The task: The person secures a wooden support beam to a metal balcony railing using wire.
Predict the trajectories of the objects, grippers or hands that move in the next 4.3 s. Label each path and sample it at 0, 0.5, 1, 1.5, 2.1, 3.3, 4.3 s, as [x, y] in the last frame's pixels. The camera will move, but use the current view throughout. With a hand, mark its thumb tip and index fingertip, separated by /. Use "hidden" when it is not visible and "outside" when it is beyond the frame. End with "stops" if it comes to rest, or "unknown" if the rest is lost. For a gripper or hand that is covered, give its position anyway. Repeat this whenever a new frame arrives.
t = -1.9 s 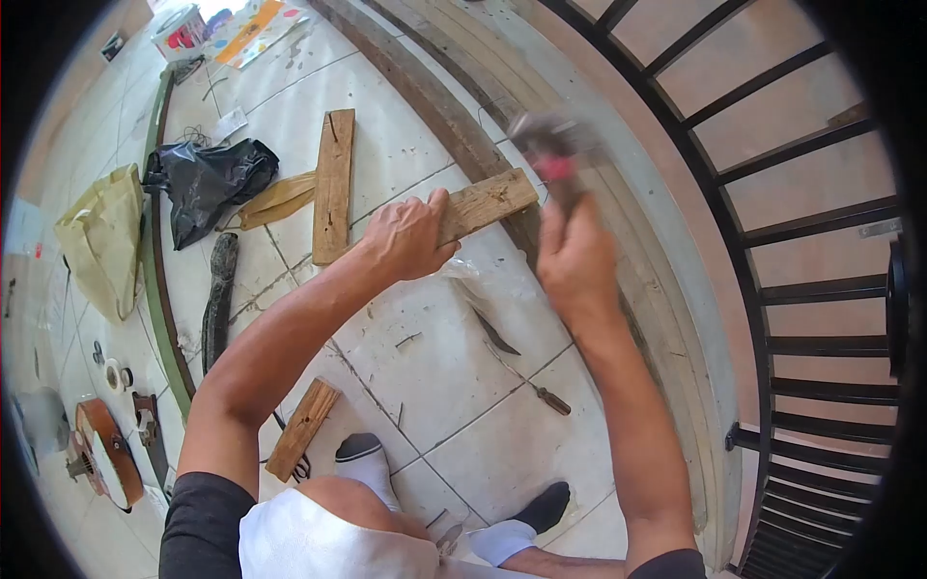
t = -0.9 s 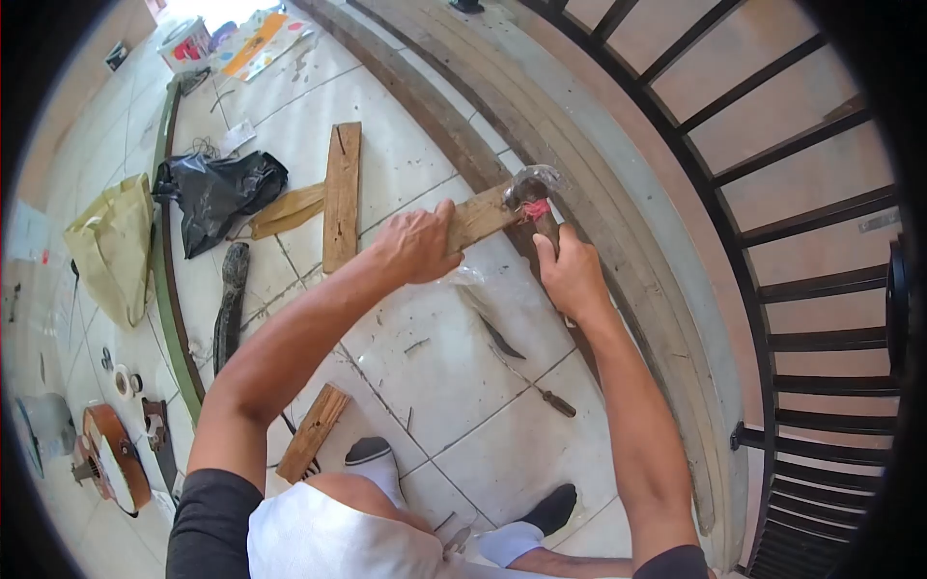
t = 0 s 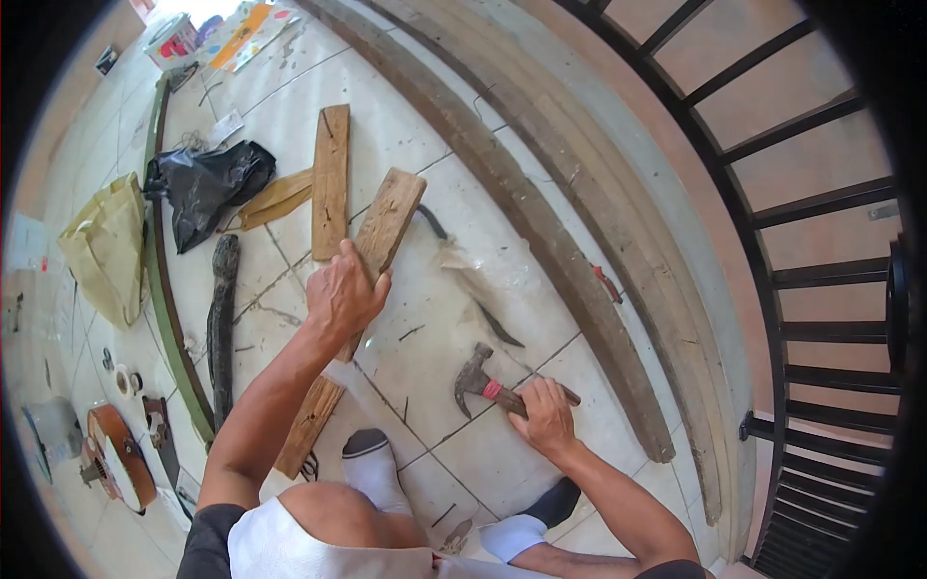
claw hammer with pink band: [501, 395] [499, 392] [497, 392] [502, 390] [615, 275] [618, 195] [542, 228]
wide wooden plank with nails: [374, 253] [395, 237] stops
short narrow wooden block: [309, 426] [309, 426] [312, 418] [352, 323] [495, 223] [499, 217] [488, 223]
left hand: [385, 274]/[347, 259] [338, 297]/[319, 271] [306, 457]/[284, 425] [346, 388]/[327, 361] [477, 259]/[456, 228] [479, 253]/[461, 223] [478, 253]/[460, 221]
right hand: [512, 414]/[521, 398] [521, 408]/[530, 391] [512, 390]/[523, 373] [517, 412]/[527, 392] [601, 311]/[606, 302] [582, 233]/[594, 242] [545, 239]/[563, 238]

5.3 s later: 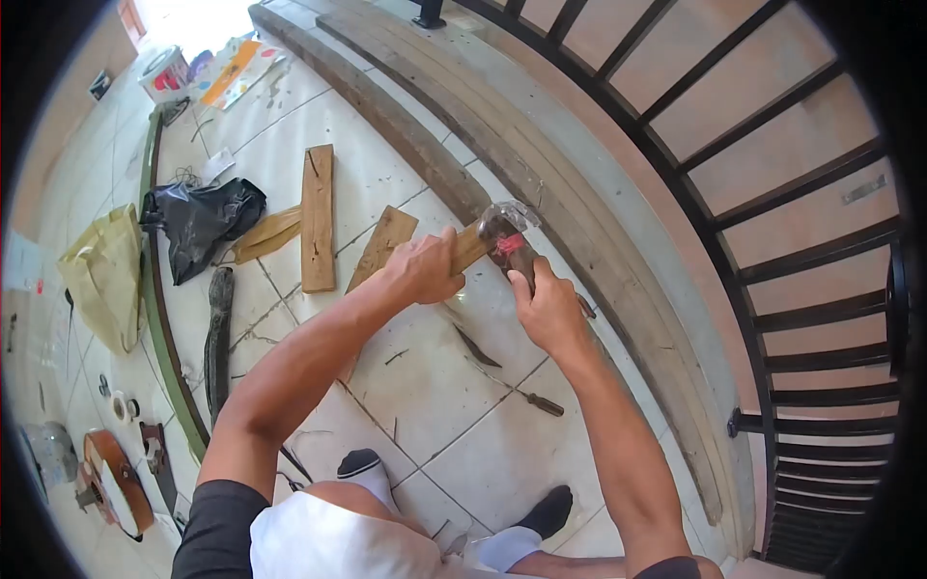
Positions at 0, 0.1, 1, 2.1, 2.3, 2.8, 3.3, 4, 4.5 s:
claw hammer with pink band: [513, 249] [511, 256] [455, 408] [486, 425] stops
short narrow wooden block: [466, 248] [467, 250] [258, 359] [270, 393] stops
left hand: [459, 274]/[442, 245] [460, 283]/[443, 252] [277, 386]/[250, 377] [397, 63]/outside unknown
right hand: [513, 274]/[535, 274] [514, 280]/[534, 278] [470, 428]/[478, 411] [788, 192]/[767, 149] unknown

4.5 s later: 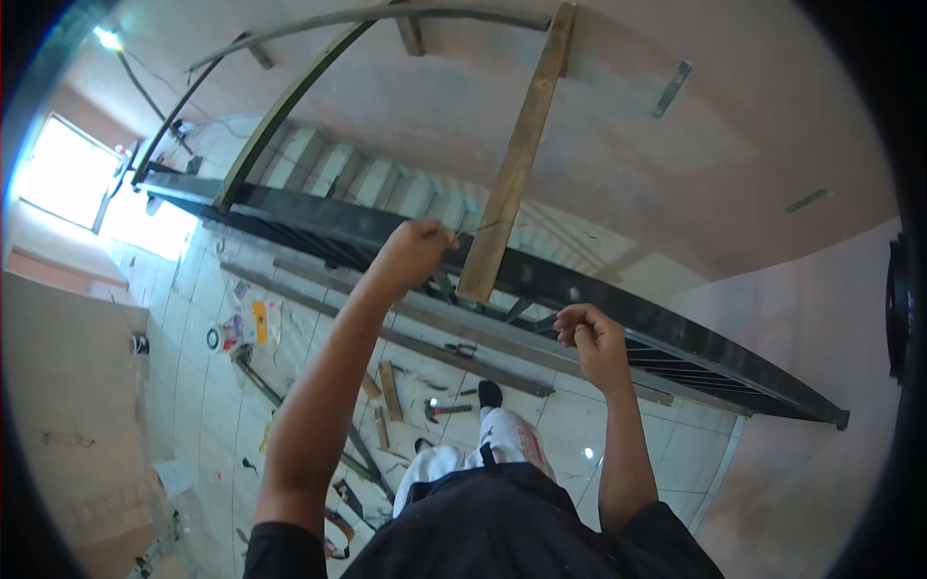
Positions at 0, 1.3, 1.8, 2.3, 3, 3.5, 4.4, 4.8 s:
length of thin metal wire: [490, 226] [385, 206] [448, 220] [515, 238] [498, 210] [489, 195] [514, 223] [513, 233]
left hand: [450, 237]/[451, 250] [370, 273]/[378, 272] [409, 279]/[420, 279] [433, 281]/[444, 272] [461, 291]/[465, 285] [482, 295]/[485, 286] [457, 289]/[468, 287] [458, 282]/[470, 286]
right hand: [576, 323]/[560, 320] [548, 329]/[539, 333] [506, 313]/[511, 286] [591, 248]/[595, 242] [522, 197]/[524, 195] [493, 167]/[502, 174] [555, 205]/[564, 200] [555, 223]/[569, 229]

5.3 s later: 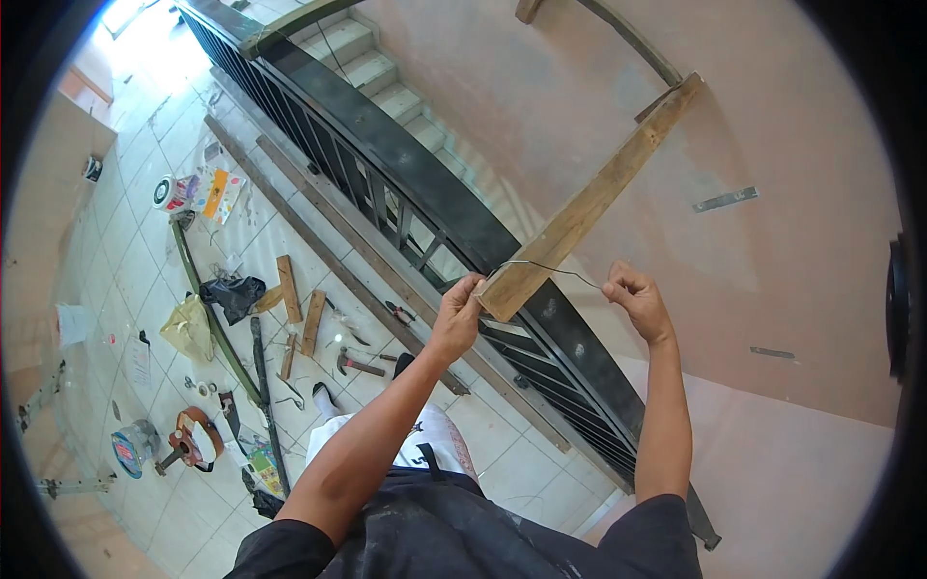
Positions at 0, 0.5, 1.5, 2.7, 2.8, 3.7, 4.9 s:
length of thin metal wire: [550, 268] [531, 267] [525, 267] [529, 253] [531, 255] [524, 256] [523, 251]
left hand: [485, 282]/[493, 292] [480, 281]/[488, 294] [489, 289]/[495, 285] [495, 293]/[513, 303] [494, 291]/[514, 302] [488, 287]/[503, 305] [497, 286]/[496, 308]
right hand: [600, 288]/[611, 301] [552, 278]/[552, 286] [526, 267]/[513, 270] [541, 288]/[538, 300] [540, 293]/[530, 297] [519, 289]/[512, 288] [508, 352]/[527, 331]

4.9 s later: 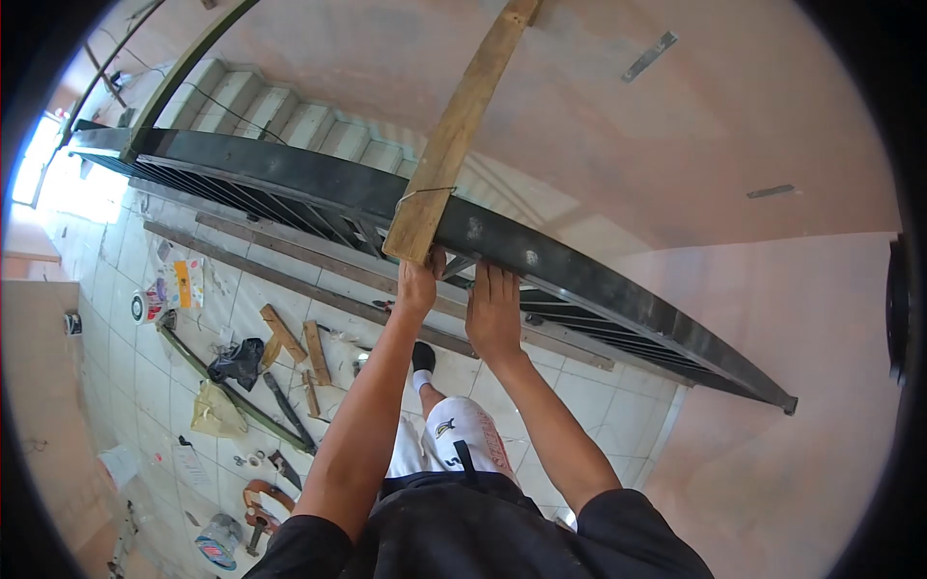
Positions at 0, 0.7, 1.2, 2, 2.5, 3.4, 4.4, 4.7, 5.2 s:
length of thin metal wire: [433, 188] [428, 186] [433, 182] [435, 177] [440, 191] [451, 198] [439, 195] stops
left hand: [420, 233]/[435, 255] [419, 233]/[438, 243] [428, 239]/[437, 249] [423, 235]/[436, 244] [417, 234]/[435, 248] [424, 234]/[449, 226] [413, 236]/[436, 244] [411, 240]/[435, 252] [417, 233]/[429, 222]
right hand: [470, 293]/[478, 264] [477, 259]/[486, 247] [512, 248]/[517, 242] [484, 307]/[482, 283] [432, 322]/[435, 286] [410, 209]/[474, 188] [449, 311]/[466, 284] [431, 322]/[438, 309] [404, 204]/[458, 196]

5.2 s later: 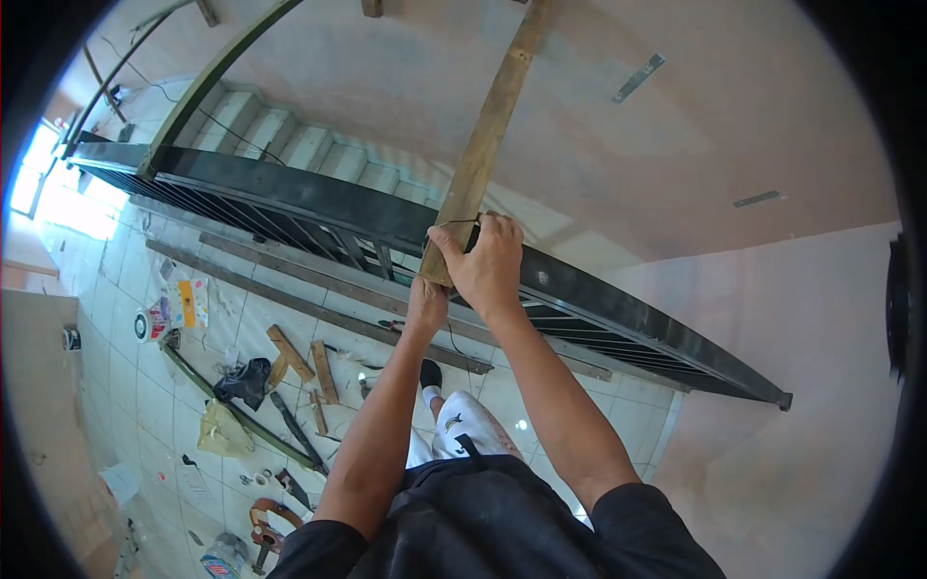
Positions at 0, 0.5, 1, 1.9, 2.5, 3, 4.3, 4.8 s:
length of thin metal wire: [458, 221] [467, 218] [460, 219] [463, 227] [463, 228] [451, 229] [438, 218] [435, 219]
left hand: [439, 257]/[446, 246] [442, 259]/[463, 268] [438, 257]/[460, 272] [453, 268]/[466, 254] [488, 259]/[473, 249] [461, 250]/[467, 251] [452, 263]/[468, 259] [436, 240]/[476, 267]
right hand: [433, 232]/[477, 224] [467, 271]/[489, 249] [465, 350]/[470, 351] [438, 216]/[444, 205] [443, 222]/[449, 201] [426, 139]/[416, 124] [422, 143]/[417, 150] [425, 131]/[433, 120]

